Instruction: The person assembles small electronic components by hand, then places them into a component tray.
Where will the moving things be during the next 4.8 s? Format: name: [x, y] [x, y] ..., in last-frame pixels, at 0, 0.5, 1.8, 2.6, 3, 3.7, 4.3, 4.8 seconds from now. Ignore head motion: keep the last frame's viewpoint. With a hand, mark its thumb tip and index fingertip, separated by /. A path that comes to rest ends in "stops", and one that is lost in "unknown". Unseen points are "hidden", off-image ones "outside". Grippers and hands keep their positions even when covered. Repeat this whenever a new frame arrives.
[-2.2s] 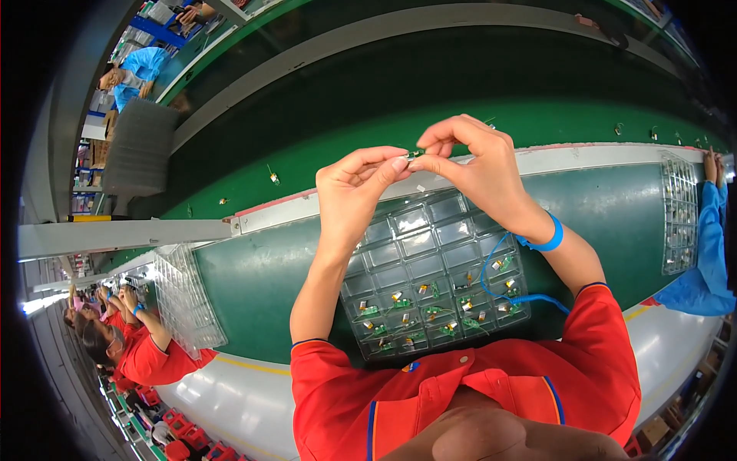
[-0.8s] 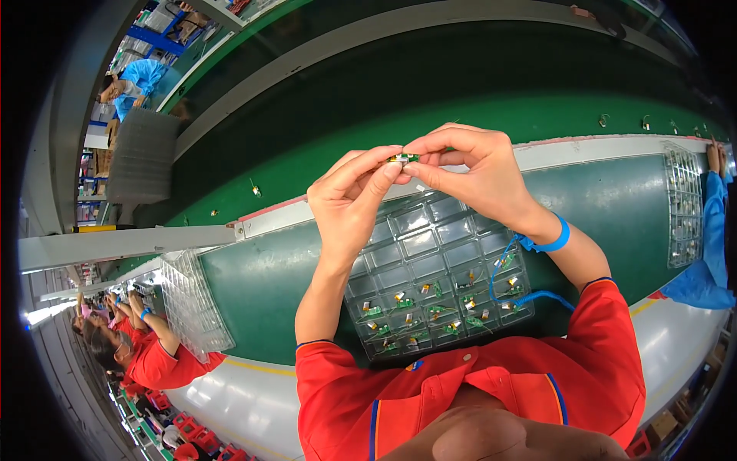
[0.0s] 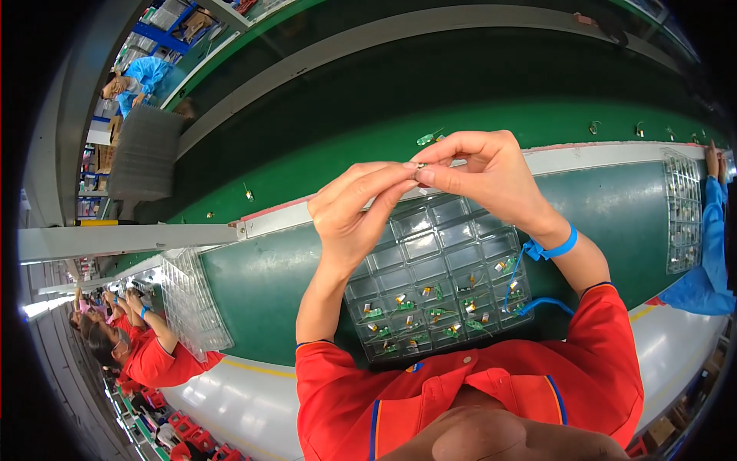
small green circuit board with battery: [419, 167] [429, 171] [330, 141] [255, 193] stops
small green circuit board with battery: [428, 138] [428, 138] [428, 138] [382, 176] [386, 157] [389, 159] [392, 152] [399, 156]
left hand: [406, 179]/[405, 157] [404, 179]/[401, 165] [326, 138]/[321, 132] [394, 164]/[395, 158] [397, 159]/[400, 153] [402, 156]/[404, 140] [406, 155]/[409, 136] [406, 157]/[406, 142]
right hand: [425, 176]/[415, 162] [427, 185]/[416, 163] [456, 120]/[455, 105] [420, 162]/[417, 147] [419, 152]/[414, 134] [419, 162]/[420, 150] [420, 152]/[420, 147] [422, 159]/[422, 152]

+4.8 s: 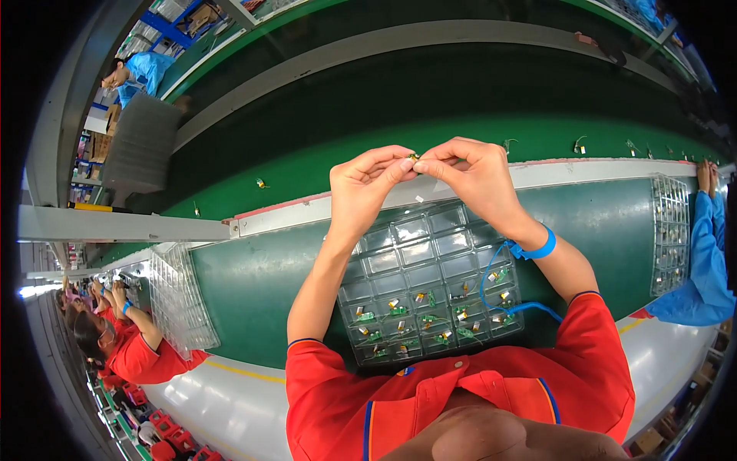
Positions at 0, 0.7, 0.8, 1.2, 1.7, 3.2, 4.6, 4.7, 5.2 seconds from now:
small green circuit board with battery: [413, 158] [413, 156] [416, 161] [416, 162] [369, 151] [269, 190] [237, 219] stops
small green circuit board with battery: [508, 146] [508, 146] [508, 146] [508, 146] hidden hidden [399, 187] [401, 189] [407, 182]
left hand: [408, 164]/[408, 149] [404, 165]/[405, 154] [403, 165]/[403, 154] [404, 167]/[404, 156] [357, 149]/[354, 142] [267, 188]/[267, 185] [397, 177]/[405, 163] stops
right hand: [423, 167]/[424, 159] [424, 171]/[425, 155] [423, 172]/[424, 154] [422, 173]/[423, 155] [440, 155]/[444, 136] [433, 155]/[429, 143] [425, 189]/[414, 174] [424, 194]/[413, 180] [428, 191]/[427, 179]

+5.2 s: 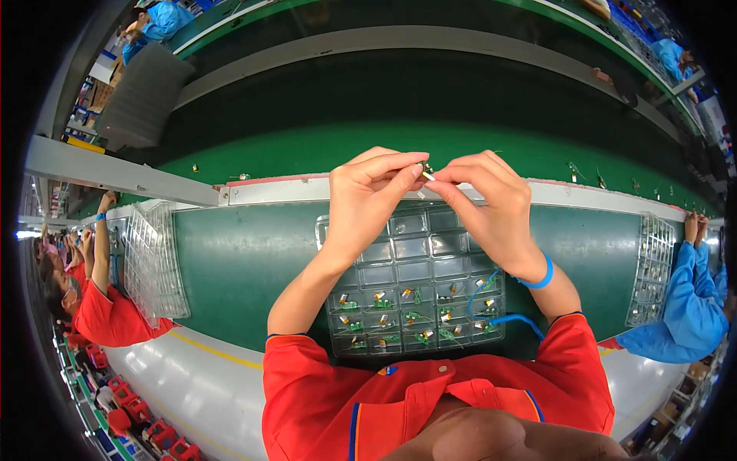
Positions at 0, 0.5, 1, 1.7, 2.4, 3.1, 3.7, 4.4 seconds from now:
small green circuit board with battery: [427, 172] [433, 172] [449, 168] [457, 172] [328, 137] [284, 159] stops
small green circuit board with battery: [575, 169] [575, 169] [575, 169] [575, 169] [575, 169] [441, 154] [442, 171] [461, 174]
left hand: [416, 168]/[425, 153] [424, 181]/[435, 163] [420, 172]/[429, 158] [419, 174]/[425, 161] [328, 131]/[318, 117] [406, 138]/[410, 132] [422, 162]/[430, 150] [427, 171]/[431, 154]
right hand: [440, 186]/[443, 174] [442, 183]/[443, 176] [443, 182]/[449, 161] [439, 187]/[440, 170] [460, 144]/[467, 136] [433, 163]/[430, 153] [446, 176]/[448, 169] [444, 181]/[448, 172]

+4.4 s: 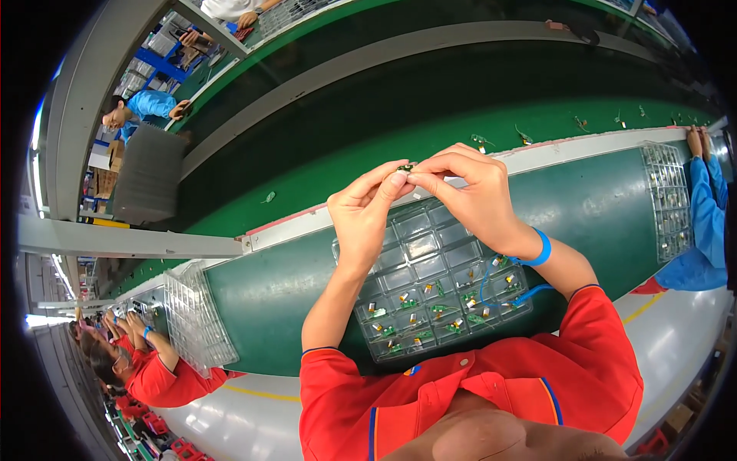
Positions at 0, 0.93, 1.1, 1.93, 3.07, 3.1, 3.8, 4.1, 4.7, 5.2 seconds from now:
small green circuit board with battery: [405, 169] [410, 160] [350, 153] [244, 197] stops
small green circuit board with battery: [481, 143] hidden hidden [408, 173] [387, 162] [387, 161] [381, 158] [377, 159] [370, 168] [296, 167]
small green circuit board with battery: [523, 136] [523, 136] [523, 136] [523, 136] [523, 136] [523, 136] [523, 136] [523, 136] [454, 153] [420, 163]
left hand: [401, 177]/[401, 161] [391, 163]/[390, 153] [342, 149]/[329, 136] [405, 175]/[407, 168] [396, 163]/[398, 149] [396, 163]/[398, 149] [393, 165]/[395, 152] [392, 167]/[395, 155] [388, 167]/[388, 157] [298, 160]/[292, 161]
right hand: [418, 180]/[420, 172] [415, 169]/[419, 156] [432, 146]/[439, 133] [432, 162]/[430, 152] [411, 155]/[410, 155] [411, 154]/[410, 154] [411, 159]/[412, 149] [410, 162]/[407, 153] [407, 173]/[406, 157] [429, 163]/[435, 158]

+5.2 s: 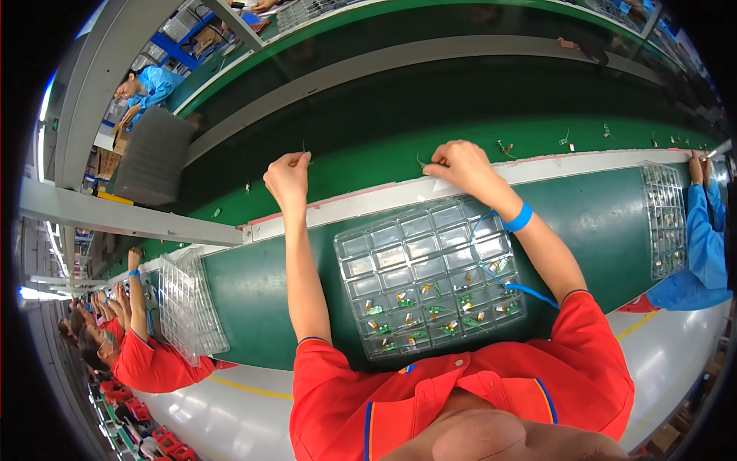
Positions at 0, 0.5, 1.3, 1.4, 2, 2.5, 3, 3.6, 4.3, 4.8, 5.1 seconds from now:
small green circuit board with battery: [307, 159] [265, 200] stops
small green circuit board with battery: [426, 166] [415, 163] [397, 151] [402, 150] [399, 157] [404, 151] [403, 151] [405, 151] [276, 183] stops
small green circuit board with battery: [506, 148] [506, 148] hidden hidden hidden hidden hidden hidden [425, 154] [418, 148] [414, 138]
left hand: [307, 153]/[301, 154] [380, 167]/[378, 164] [390, 151]/[390, 143] [393, 153]/[394, 144] [391, 155]/[395, 147] [400, 159]/[403, 148] [394, 155]/[397, 144] [398, 157]/[399, 144] [407, 174]/[414, 163] [414, 165]/[414, 144] [410, 150]/[403, 135]
right hand: [435, 167]/[441, 162] [422, 163]/[426, 158] [414, 152]/[413, 144] [414, 152]/[414, 143] [416, 165]/[414, 156] [416, 156]/[417, 150] [417, 155]/[416, 134] [412, 160]/[411, 144] [435, 162]/[431, 157] [425, 146]/[418, 139] [422, 142]/[418, 128]

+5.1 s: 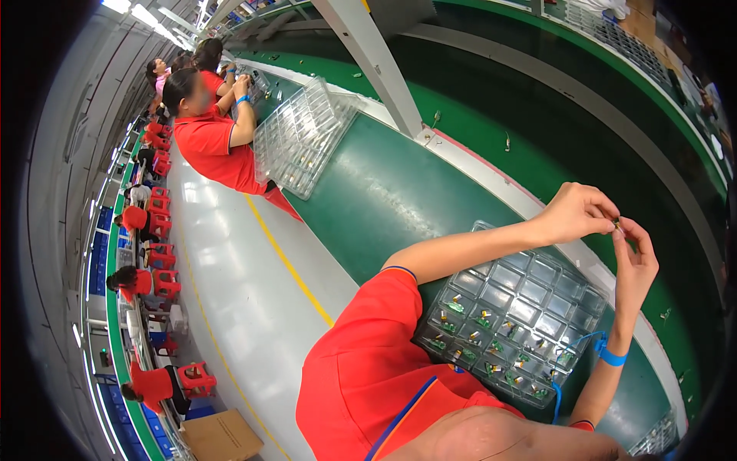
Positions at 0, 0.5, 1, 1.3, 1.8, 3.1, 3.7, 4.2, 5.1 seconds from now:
small green circuit board with battery: [616, 224] [619, 231] [599, 232] [599, 231] [601, 232] [591, 222] [540, 131] stops
small green circuit board with battery: hidden hidden hidden hidden hidden hidden [588, 226] [598, 222] [609, 227]
left hand: [607, 229]/[613, 213] [612, 228]/[617, 221] [600, 225]/[606, 218] [602, 226]/[610, 219] [603, 237]/[614, 225] [600, 210]/[597, 212] [567, 201]/[563, 193] [584, 217]/[583, 216] [589, 221]/[595, 216]
right hand: [617, 233]/[622, 219] [620, 241]/[625, 231] [611, 250]/[620, 246] [609, 247]/[615, 244] [614, 245]/[619, 241] [612, 236]/[607, 229] [582, 233]/[592, 234] [596, 228]/[600, 223] [596, 239]/[603, 235]

